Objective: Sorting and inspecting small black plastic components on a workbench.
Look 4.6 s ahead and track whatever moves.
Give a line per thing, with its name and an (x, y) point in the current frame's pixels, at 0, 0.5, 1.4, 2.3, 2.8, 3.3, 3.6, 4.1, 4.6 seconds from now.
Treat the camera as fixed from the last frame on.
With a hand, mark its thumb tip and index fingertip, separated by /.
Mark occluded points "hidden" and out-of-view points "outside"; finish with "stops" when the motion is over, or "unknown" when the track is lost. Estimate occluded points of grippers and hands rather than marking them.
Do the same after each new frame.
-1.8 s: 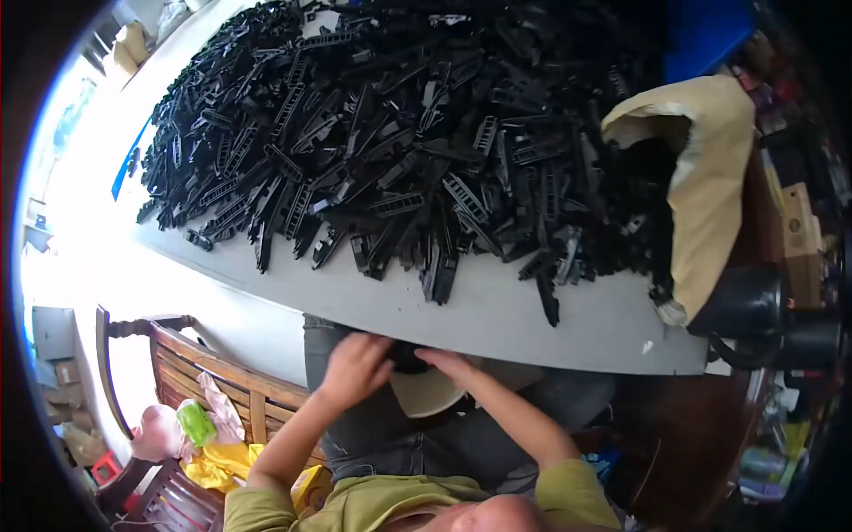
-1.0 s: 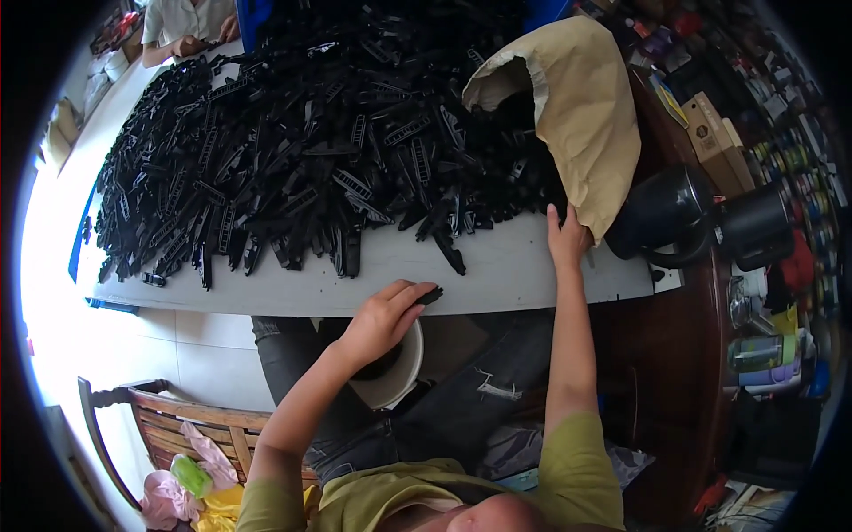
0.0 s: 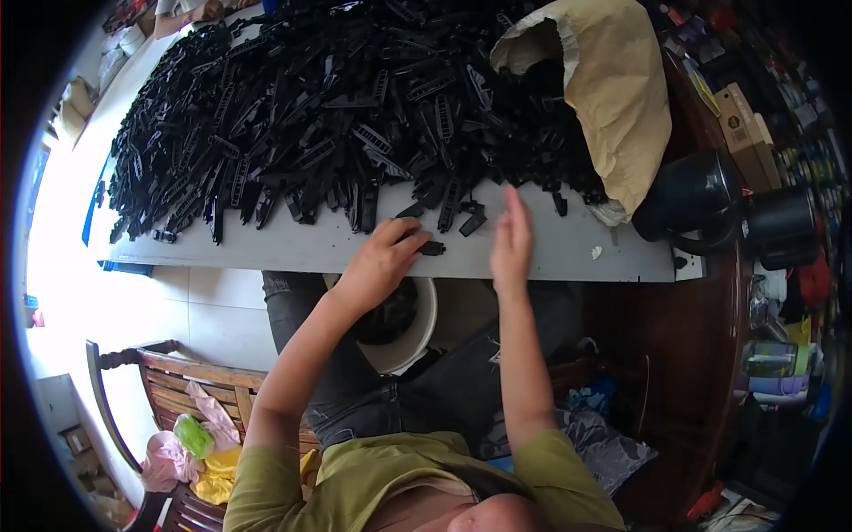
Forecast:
small black plastic cap: (471, 223) (471, 231) (454, 265) hidden hidden hidden hidden hidden hidden
long black plastic part: (449, 209) (449, 209) (449, 209) (416, 238) (409, 255) (420, 270) (403, 284) hidden hidden
small black plastic cap: hidden hidden (475, 204) (485, 223) (476, 247) (456, 269) (427, 285) hidden hidden
long black plastic part: (413, 210) (413, 210) (413, 210) (413, 210) (413, 210) (413, 210) (413, 210) (420, 245) (412, 251)
small black plastic cap: hidden hidden (455, 204) (455, 204) (455, 204) (455, 204) (455, 204) (483, 215) (449, 252)
left hand: (415, 258)/(427, 235) (399, 261)/(403, 234) (403, 269)/(409, 252) (408, 253)/(408, 230) (408, 271)/(414, 250) (400, 279)/(405, 262) (400, 287)/(407, 269) (416, 256)/(421, 232) (413, 263)/(418, 245)
right hand: (499, 217)/(506, 188) (473, 237)/(474, 215) (440, 275)/(439, 255) (484, 234)/(487, 211) (479, 254)/(485, 238) (443, 278)/(445, 257) (462, 242)/(462, 222) (486, 222)/(481, 201) (446, 267)/(446, 246)

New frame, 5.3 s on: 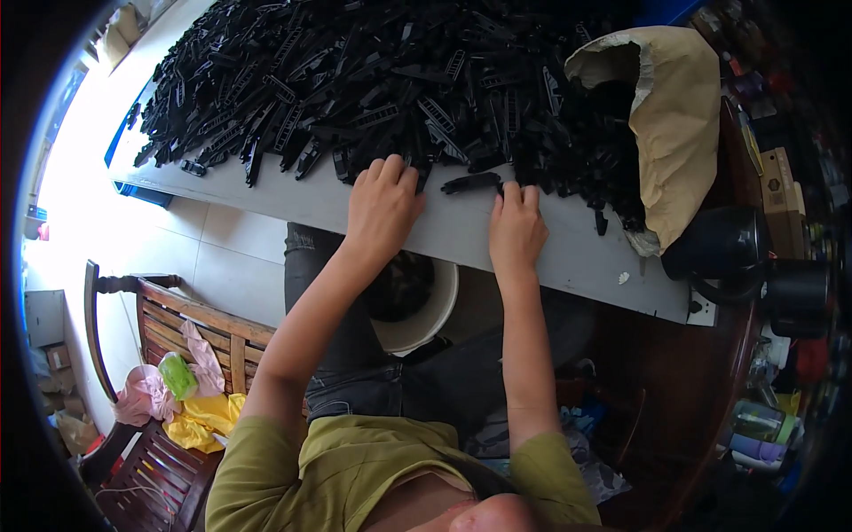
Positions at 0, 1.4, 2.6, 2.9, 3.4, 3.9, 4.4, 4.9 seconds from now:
long black plastic part: (471, 182) (471, 182) (452, 230) (451, 235) (450, 247) hidden hidden hidden
small black plastic cap: hidden hidden (532, 224) (483, 233) (477, 257) hidden hidden hidden
long black plastic part: hidden (398, 183) (398, 183) (398, 183) (398, 183) (410, 187) (452, 233) (453, 237)
small black plastic cap: hidden hidden hidden (547, 212) (547, 212) (537, 218) (486, 234) (486, 254)
left hand: (417, 196)/(413, 178) (407, 263)/(411, 245) (436, 244)/(445, 224) (434, 244)/(442, 226) (436, 254)/(450, 238) (394, 204)/(393, 189) (435, 232)/(467, 218) (443, 246)/(453, 227)
right hand: (499, 197)/(510, 190) (577, 232)/(592, 215) (525, 232)/(532, 216) (482, 241)/(488, 215) (467, 256)/(467, 236) (529, 220)/(538, 206) (478, 243)/(488, 224) (468, 261)/(479, 242)

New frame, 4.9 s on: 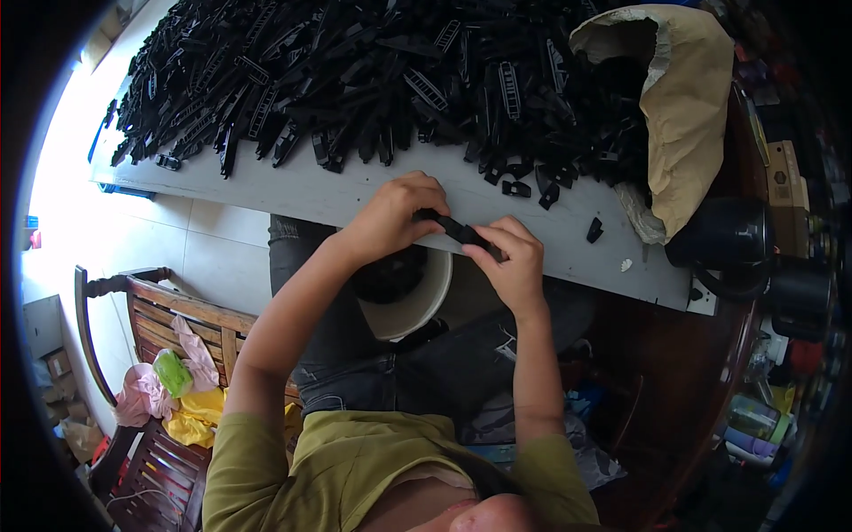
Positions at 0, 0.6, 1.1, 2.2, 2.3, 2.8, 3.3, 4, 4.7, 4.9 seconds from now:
long black plastic part: hidden (387, 148) (416, 189) hidden hidden hidden hidden hidden hidden hidden
small black plastic cap: (516, 189) (508, 206) (515, 216) hidden hidden hidden hidden hidden hidden hidden
long black plastic part: hidden hidden (384, 171) (384, 171) (392, 181) (423, 219) (423, 216) hidden hidden hidden
small black plastic cap: (594, 230) (594, 230) (594, 230) (594, 230) (593, 236) (454, 216) (461, 225) hidden hidden hidden
long black plastic part: hidden hidden hidden hidden hidden (367, 146) (367, 146) (366, 136) (409, 219) (421, 225)
small black plastic cap: hidden hidden hidden hidden hidden (547, 198) (547, 198) (546, 200) (437, 223) (457, 233)
left hand: (434, 232)/(445, 212) (378, 170)/(395, 149) (408, 217)/(413, 202) (377, 223)/(387, 200) (370, 186)/(387, 159) (416, 223)/(421, 203) (413, 224)/(420, 205) (378, 166)/(369, 144) (399, 228)/(409, 210) (399, 231)/(407, 214)
right hand: (461, 248)/(472, 228) (508, 204)/(508, 190) (510, 214)/(515, 196) (593, 230)/(613, 221) (585, 229)/(603, 216) (452, 225)/(455, 195) (465, 234)/(469, 214) (543, 201)/(555, 187) (443, 232)/(447, 209) (455, 241)/(457, 218)

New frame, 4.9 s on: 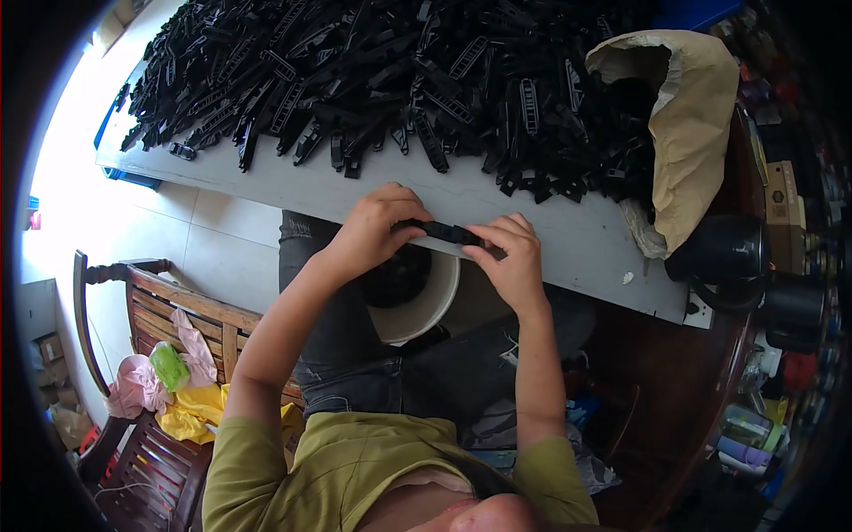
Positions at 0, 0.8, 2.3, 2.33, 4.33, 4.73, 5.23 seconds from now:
long black plastic part: hidden (405, 151) (421, 271) (421, 271) hidden hidden hidden
long black plastic part: hidden hidden hidden hidden (391, 155) (394, 138) (439, 226)
small black plastic cap: hidden hidden hidden hidden (489, 206) (491, 213) (463, 227)
left hand: (416, 235)/(424, 219) (396, 178)/(414, 154) (409, 230)/(412, 207) (401, 212)/(403, 188) (435, 254)/(439, 234) (399, 175)/(398, 148) (420, 224)/(435, 206)
right hand: (469, 247)/(473, 225) (532, 215)/(539, 196) (513, 210)/(519, 190) (518, 208)/(523, 189) (467, 251)/(466, 227) (497, 219)/(493, 198) (463, 239)/(469, 217)

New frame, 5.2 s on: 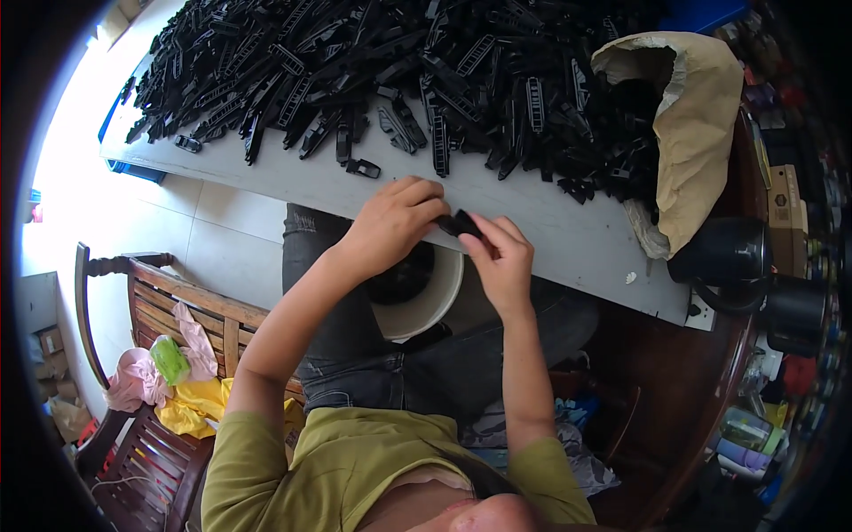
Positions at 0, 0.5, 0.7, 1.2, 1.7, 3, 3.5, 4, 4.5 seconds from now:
long black plastic part: hidden hidden hidden hidden hidden (319, 166) (364, 198) (396, 213) hidden
small black plastic cap: hidden hidden hidden hidden hidden (375, 167) (386, 191) (432, 221) hidden
left hand: (424, 220)/(440, 202) (429, 234)/(438, 217) (426, 235)/(435, 217) (424, 239)/(435, 221) (347, 180)/(347, 167) (384, 242)/(387, 227) (364, 210)/(363, 191) (387, 220)/(391, 203) (377, 158)/(380, 127)
right hand: (467, 235)/(473, 214) (450, 243)/(458, 224) (466, 251)/(476, 232) (446, 247)/(450, 225) (373, 178)/(367, 159) (411, 200)/(417, 173) (395, 192)/(402, 175) (431, 232)/(438, 218) (560, 190)/(571, 177)

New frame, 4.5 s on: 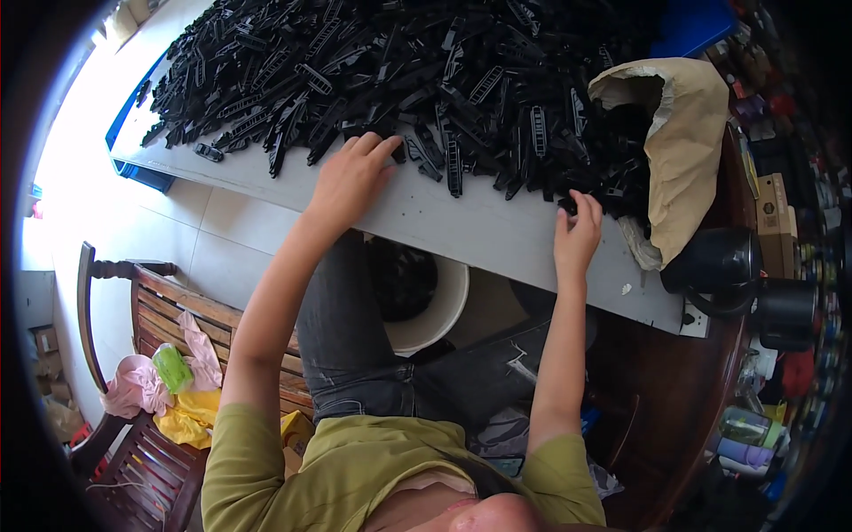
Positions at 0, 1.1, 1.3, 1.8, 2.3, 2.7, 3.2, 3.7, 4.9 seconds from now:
small black plastic cap: (567, 203) (503, 237) (453, 229) (449, 247) hidden hidden hidden hidden hidden
long black plastic part: hidden (358, 192) (358, 192) (358, 192) (382, 215) (417, 236) hidden hidden hidden
small black plastic cap: hidden (546, 213) (546, 213) (546, 213) (536, 219) (451, 240) hidden hidden hidden
long black plastic part: hidden (418, 184) (418, 184) (418, 184) (418, 184) (418, 184) (418, 184) (441, 230) (454, 245)
left hand: (393, 178)/(396, 150) (419, 238)/(429, 214) (418, 241)/(426, 221) (419, 252)/(428, 232) (371, 225)/(374, 202) (408, 243)/(413, 226) (410, 256)/(419, 237) (432, 238)/(439, 220) (398, 241)/(404, 220)
right hand: (558, 209)/(568, 197) (498, 245)/(499, 225) (449, 240)/(458, 221) (465, 236)/(476, 218) (530, 219)/(532, 203) (441, 249)/(450, 227) (508, 215)/(517, 203) (542, 218)/(549, 206) (524, 213)/(543, 202)

